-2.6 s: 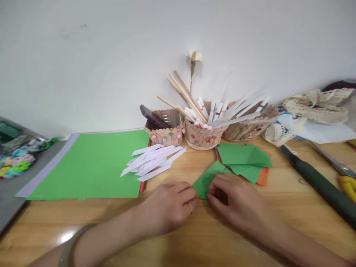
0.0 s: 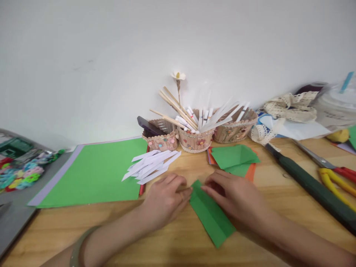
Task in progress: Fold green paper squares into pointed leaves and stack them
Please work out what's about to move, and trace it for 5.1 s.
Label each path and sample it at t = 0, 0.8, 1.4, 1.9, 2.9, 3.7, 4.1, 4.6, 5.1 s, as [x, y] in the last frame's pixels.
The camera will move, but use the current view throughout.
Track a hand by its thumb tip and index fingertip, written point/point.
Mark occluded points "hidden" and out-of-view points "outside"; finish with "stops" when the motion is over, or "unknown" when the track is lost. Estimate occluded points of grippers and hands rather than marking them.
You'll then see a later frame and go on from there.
green paper square: [212, 214] [210, 217] [209, 219] [209, 218] [209, 217] [207, 219] [207, 217] [207, 193] [201, 187]
left hand: [191, 196]/[191, 192] [191, 196]/[191, 196] [191, 196]/[191, 195] [193, 196]/[191, 195] [190, 203]/[197, 195] [186, 205]/[194, 196] [183, 203]/[197, 197] [176, 193]/[192, 198] [187, 203]/[192, 202]
right hand: [205, 187]/[205, 191] [203, 189]/[198, 192] [202, 194]/[199, 196] [201, 195]/[199, 196] [210, 198]/[195, 192] [216, 207]/[201, 195] [234, 234]/[219, 236] [208, 218]/[203, 219] [205, 208]/[201, 205]

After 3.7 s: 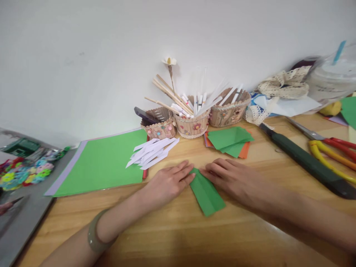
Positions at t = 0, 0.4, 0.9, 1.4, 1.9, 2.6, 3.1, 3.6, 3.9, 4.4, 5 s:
green paper square: [206, 193] [205, 191] [204, 171] [199, 166] [197, 163] [197, 161] [197, 161] [197, 162] [200, 173] [207, 190] [202, 189]
left hand: [186, 183]/[194, 175] [184, 181]/[196, 176] [176, 171]/[190, 174] [187, 181]/[192, 180] [190, 180]/[190, 184] [194, 180]/[190, 183] [193, 181]/[190, 181] [194, 180]/[189, 182] [190, 175]/[185, 175] [194, 180]/[190, 176] [190, 178]/[191, 177]
right hand: [214, 182]/[200, 174] [229, 200]/[216, 204] [206, 190]/[202, 193] [203, 183]/[200, 181] [202, 170]/[205, 176] [202, 170]/[205, 174] [201, 170]/[206, 173] [203, 170]/[204, 171] [204, 186]/[197, 183] [202, 170]/[205, 171] [201, 168]/[201, 171]

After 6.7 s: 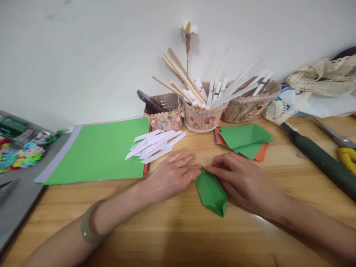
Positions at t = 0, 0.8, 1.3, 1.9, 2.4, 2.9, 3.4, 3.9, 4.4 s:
green paper square: [211, 191] [211, 177] [205, 172] [205, 170] [205, 168] stops
left hand: [196, 177]/[200, 170] [197, 175]/[190, 176] [192, 175]/[192, 175] [193, 175]/[193, 175] [195, 175]/[193, 174] [193, 170]/[191, 174] stops
right hand: [222, 175]/[207, 171] [231, 179]/[228, 184] [220, 169]/[217, 173] [223, 177]/[221, 177] [224, 171]/[222, 178] [224, 170]/[225, 178] [220, 167]/[221, 174] stops

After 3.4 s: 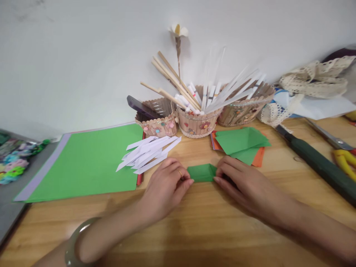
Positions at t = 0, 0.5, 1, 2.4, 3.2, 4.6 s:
green paper square: [201, 173] [200, 173] [201, 173] [201, 174] [197, 187] [199, 175]
left hand: [190, 178]/[189, 184] [189, 179]/[187, 185] [189, 179]/[187, 184] [185, 189]/[193, 182] [186, 180]/[190, 168] [184, 174]/[188, 177]
right hand: [217, 175]/[219, 182] [216, 174]/[219, 181] [217, 172]/[220, 180] [228, 187]/[211, 182] [218, 221]/[202, 224] [220, 177]/[208, 169]

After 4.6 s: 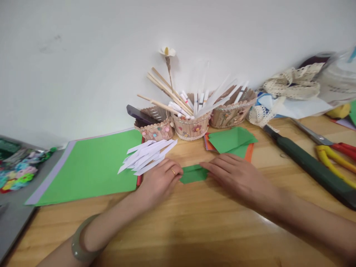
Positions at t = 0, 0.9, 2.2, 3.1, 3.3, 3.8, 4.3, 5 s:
left hand: [180, 173]/[183, 176] [182, 179]/[182, 180] [179, 175]/[178, 178] [179, 178]/[177, 179] [179, 178]/[176, 179] [184, 178]/[189, 178] [183, 184]/[189, 177] [183, 176]/[184, 181]
right hand: [212, 174]/[201, 168] [207, 172]/[206, 177] [204, 169]/[207, 174] [204, 170]/[207, 174] [204, 170]/[206, 172] [210, 179]/[199, 176] [211, 181]/[200, 174] [201, 175]/[201, 178]

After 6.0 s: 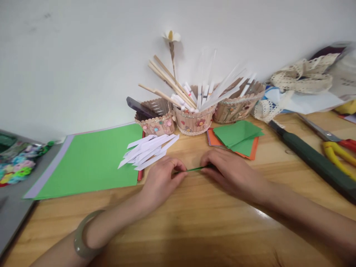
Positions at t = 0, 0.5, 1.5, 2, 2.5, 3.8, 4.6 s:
green paper square: [196, 169] [196, 172] [203, 171] [155, 140] [161, 151] stops
green paper square: [236, 133] [236, 133] [236, 133] [236, 133] [234, 132] [202, 174] [203, 173]
left hand: [182, 171]/[184, 172] [192, 176]/[198, 180] [191, 181]/[186, 186] [142, 146]/[144, 139] [149, 151]/[159, 148] [187, 176]/[186, 177] [183, 176]/[182, 179]
right hand: [203, 168]/[203, 169] [201, 174]/[200, 176] [224, 175]/[223, 182] [256, 134]/[242, 127] [251, 138]/[243, 142] [213, 168]/[213, 164] [213, 166]/[217, 166]

